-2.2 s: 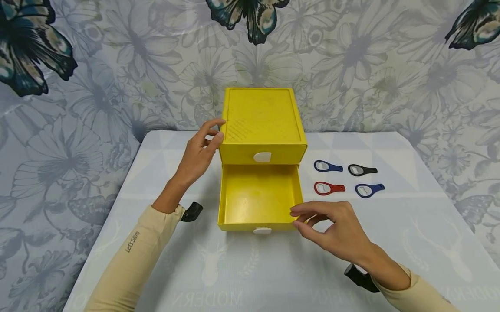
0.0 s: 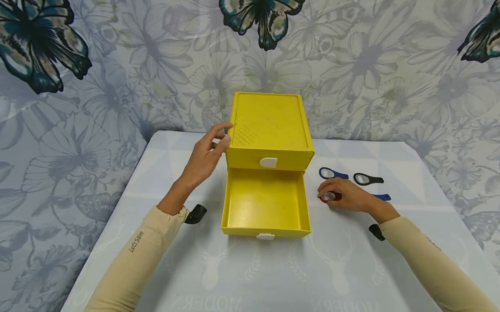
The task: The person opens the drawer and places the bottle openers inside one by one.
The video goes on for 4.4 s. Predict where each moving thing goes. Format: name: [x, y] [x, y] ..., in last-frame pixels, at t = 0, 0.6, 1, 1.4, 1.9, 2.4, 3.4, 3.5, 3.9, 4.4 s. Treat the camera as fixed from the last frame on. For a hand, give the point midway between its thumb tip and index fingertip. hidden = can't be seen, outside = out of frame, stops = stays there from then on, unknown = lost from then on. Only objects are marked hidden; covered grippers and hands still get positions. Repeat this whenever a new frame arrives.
red bottle opener: [331, 197] [332, 197] [335, 197] [336, 194] [329, 199] [313, 197] [268, 197] [265, 197] [257, 195] [248, 200]
right hand: [324, 202] [323, 202] [326, 200] [330, 201] [324, 206] [306, 206] [263, 206] [260, 206] [249, 205] [241, 208]

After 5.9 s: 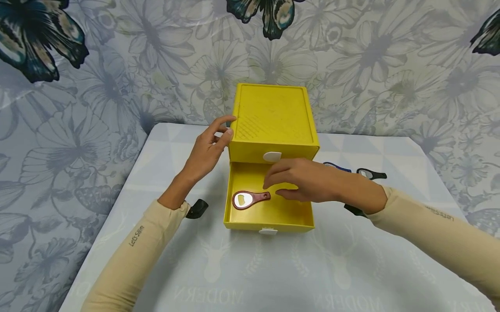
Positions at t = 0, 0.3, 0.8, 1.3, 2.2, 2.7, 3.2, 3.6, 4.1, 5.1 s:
blue bottle opener: hidden hidden hidden [376, 198] [376, 198] [376, 198] [376, 195] [376, 196] [376, 195] [365, 186]
right hand: [272, 197] [285, 192] [304, 190] [323, 185] [348, 181] [358, 192] [366, 200] [368, 204] [369, 201] [358, 189]

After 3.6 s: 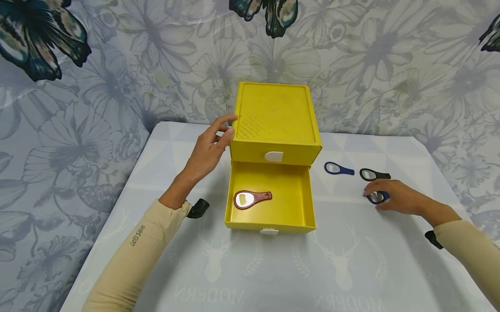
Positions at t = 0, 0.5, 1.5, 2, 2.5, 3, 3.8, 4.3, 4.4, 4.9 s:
blue bottle opener: [380, 197] [379, 196] [368, 187] [362, 183] [354, 182] [343, 181] [311, 181] [292, 180] [289, 180] [285, 186]
right hand: [371, 204] [372, 202] [361, 190] [354, 186] [345, 185] [334, 183] [301, 185] [281, 185] [278, 187] [275, 191]

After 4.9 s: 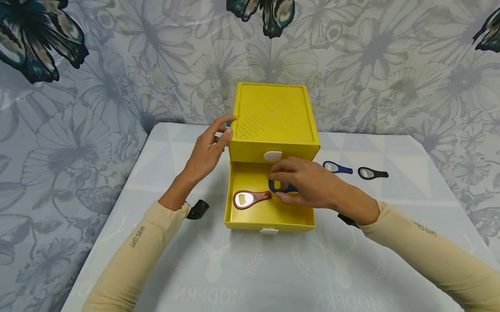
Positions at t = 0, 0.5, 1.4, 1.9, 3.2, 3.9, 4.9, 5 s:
yellow middle drawer: [270, 203] [270, 203] [270, 203] [270, 203] [271, 202] [270, 195] [270, 176] [270, 174]
right hand: [274, 190] [281, 188] [303, 222] [294, 253] [278, 236] [277, 224] [276, 183] [275, 181]

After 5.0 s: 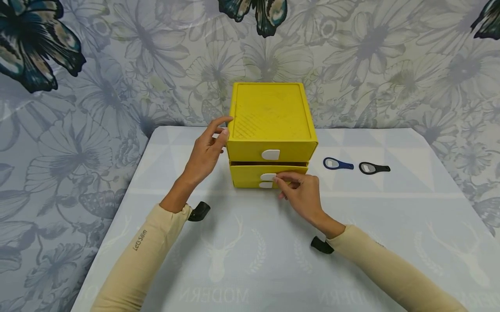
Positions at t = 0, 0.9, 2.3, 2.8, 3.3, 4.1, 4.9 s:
yellow bottom drawer: [266, 185] [266, 185] [267, 183] [266, 184] [267, 194] [270, 208] [271, 221]
right hand: [274, 179] [276, 175] [271, 186] [271, 190] [272, 211] [277, 240] [278, 266]

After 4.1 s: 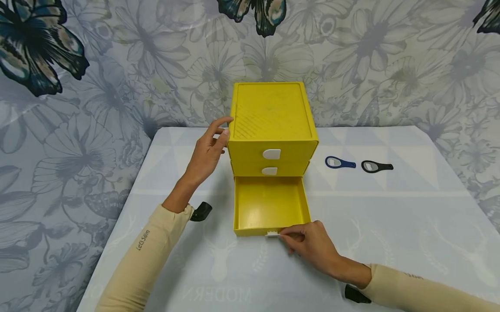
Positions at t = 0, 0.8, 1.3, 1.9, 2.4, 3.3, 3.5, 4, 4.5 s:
yellow bottom drawer: [271, 207] [272, 220] stops
right hand: [279, 239] [280, 265] [281, 268] [294, 252] [313, 215] [337, 171] stops

